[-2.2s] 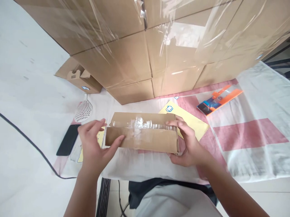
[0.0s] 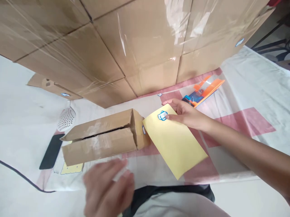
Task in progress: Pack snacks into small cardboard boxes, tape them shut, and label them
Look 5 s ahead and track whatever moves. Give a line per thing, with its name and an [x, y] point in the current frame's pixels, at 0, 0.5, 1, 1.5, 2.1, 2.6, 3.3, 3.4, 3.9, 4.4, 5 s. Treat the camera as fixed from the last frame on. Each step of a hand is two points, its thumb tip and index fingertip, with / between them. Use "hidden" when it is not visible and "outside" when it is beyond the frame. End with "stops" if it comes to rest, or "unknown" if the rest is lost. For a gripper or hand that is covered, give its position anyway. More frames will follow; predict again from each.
small cardboard box: [106, 137] [106, 137] [106, 137] [106, 137] [106, 137] [106, 137] [106, 137] [106, 137] [113, 134] stops
yellow label backing sheet: [174, 142] [211, 149] [212, 148] [230, 164] [232, 174] [230, 169] [177, 152] stops
small blue and white label: [163, 115] [176, 128] [176, 129] [181, 134] [177, 132] [176, 131] [173, 134] [169, 136] [144, 129] stops
left hand: [127, 170]/[130, 171] [179, 132]/[177, 123] [177, 133]/[178, 124] [179, 140]/[184, 132] [176, 139]/[180, 138] [171, 129]/[173, 131] [167, 140]/[172, 137] [165, 147]/[170, 143] [117, 153]/[104, 129] [119, 152]/[112, 129] [118, 153]/[112, 130]
right hand: [164, 117]/[163, 106] [182, 132]/[163, 107] [181, 133]/[162, 110] [185, 134]/[165, 124] [180, 138]/[165, 126] [182, 138]/[168, 126] [173, 128]/[185, 138] [171, 136]/[179, 144] [147, 127]/[146, 131] [147, 129]/[145, 133] [144, 129]/[144, 130]

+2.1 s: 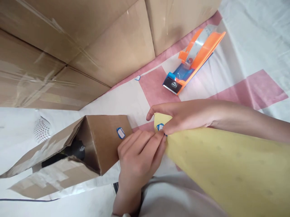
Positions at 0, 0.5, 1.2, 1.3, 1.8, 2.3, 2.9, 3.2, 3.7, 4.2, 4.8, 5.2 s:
small cardboard box: [72, 156] [72, 156] [72, 156] [72, 156] [78, 151] [79, 151] [79, 151] [78, 150] [71, 154] [73, 155] [65, 167] [69, 165]
yellow label backing sheet: [229, 169] [227, 162] [166, 147] stops
small blue and white label: [161, 128] [158, 129] [150, 139] [147, 140] [122, 131] [122, 131] [121, 132] [120, 131] [119, 137] [117, 140] stops
left hand: [159, 138]/[163, 138] [151, 127]/[155, 129] [146, 146]/[149, 144] [145, 153]/[147, 151] [79, 184]/[44, 162] [82, 181]/[66, 152] [82, 181]/[66, 154] [81, 178]/[68, 152] [79, 182]/[65, 157] [86, 172]/[67, 158] [62, 196]/[17, 198] [59, 188]/[22, 184]
right hand: [163, 137]/[147, 121] [166, 138]/[150, 122] [150, 132]/[167, 141] [151, 139]/[162, 148] [125, 128]/[126, 132] [123, 131]/[126, 134] [119, 133]/[124, 131] [117, 132]/[109, 115] [118, 144]/[101, 120] [143, 128]/[138, 98] [132, 137]/[123, 112] [127, 140]/[92, 116]

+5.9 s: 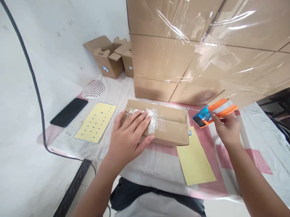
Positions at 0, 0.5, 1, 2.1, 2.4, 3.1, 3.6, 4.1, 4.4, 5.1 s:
orange and blue tape dispenser: [215, 113] [219, 123] [221, 128] [219, 123] stops
strip of clear tape: hidden hidden [218, 145] [216, 152] [215, 149] [218, 154] [168, 122] [164, 123] [160, 120] [162, 116]
left hand: [153, 133]/[152, 118] [199, 156]/[205, 149] [219, 147]/[216, 149] [213, 148]/[203, 148] [211, 145]/[199, 143] [212, 156]/[207, 149] [162, 137]/[163, 131] [160, 133]/[155, 119] [157, 124]/[149, 113] [157, 120]/[155, 112]
right hand: [210, 114]/[213, 116] [232, 123]/[222, 130] [229, 132]/[224, 137] unknown

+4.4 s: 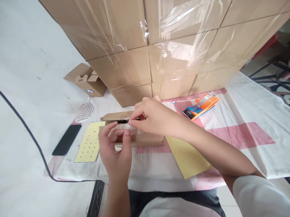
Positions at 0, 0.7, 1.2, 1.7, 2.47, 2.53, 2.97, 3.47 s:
small cardboard box: [134, 131] [134, 131] [134, 131] [133, 128] [132, 127] [134, 127] [145, 133] outside
strip of clear tape: [128, 127] [131, 121] [128, 122] [133, 122] [130, 119] [131, 119] [144, 125] outside
left hand: [128, 131]/[118, 122] [128, 127]/[125, 120] [119, 129]/[114, 125] [135, 133]/[136, 126] [145, 139]/[142, 123] [143, 141]/[142, 125] unknown
right hand: [133, 120]/[140, 132] [132, 112]/[137, 119] [135, 111]/[140, 119] [135, 112]/[141, 119] [145, 112]/[143, 99] [151, 126]/[146, 100] [168, 157]/[170, 122] outside

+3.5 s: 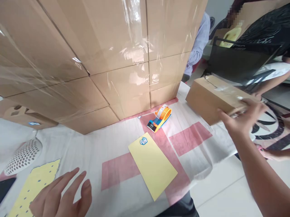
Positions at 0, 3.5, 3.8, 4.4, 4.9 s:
small cardboard box: hidden [80, 143] [80, 143] [78, 151] [76, 158]
purple tissue pack: hidden [28, 101] outside outside outside
left hand: [85, 176]/[85, 176] [40, 102]/[35, 102] outside [19, 186]/[5, 169] outside

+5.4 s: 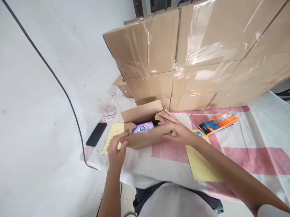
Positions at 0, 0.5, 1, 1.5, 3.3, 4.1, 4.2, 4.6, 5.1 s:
orange and blue tape dispenser: [219, 124] [219, 124] [219, 124] [215, 120] [242, 126] [212, 119] stops
strip of clear tape: hidden hidden hidden hidden [202, 144] [193, 144] [190, 142] [148, 127] [145, 123]
left hand: [128, 139]/[127, 134] [131, 131]/[127, 117] [152, 138]/[147, 124] [161, 142]/[162, 131] [201, 144]/[194, 147] [191, 146]/[183, 151] [187, 145]/[180, 151] [139, 139]/[133, 144] [148, 133]/[148, 128]
right hand: [164, 137]/[157, 125] [163, 130]/[162, 107] [179, 126]/[175, 116] [219, 121]/[215, 123] [254, 123]/[249, 130] [195, 140]/[198, 144] [191, 139]/[194, 144] [155, 117]/[160, 124] [145, 117]/[149, 121]

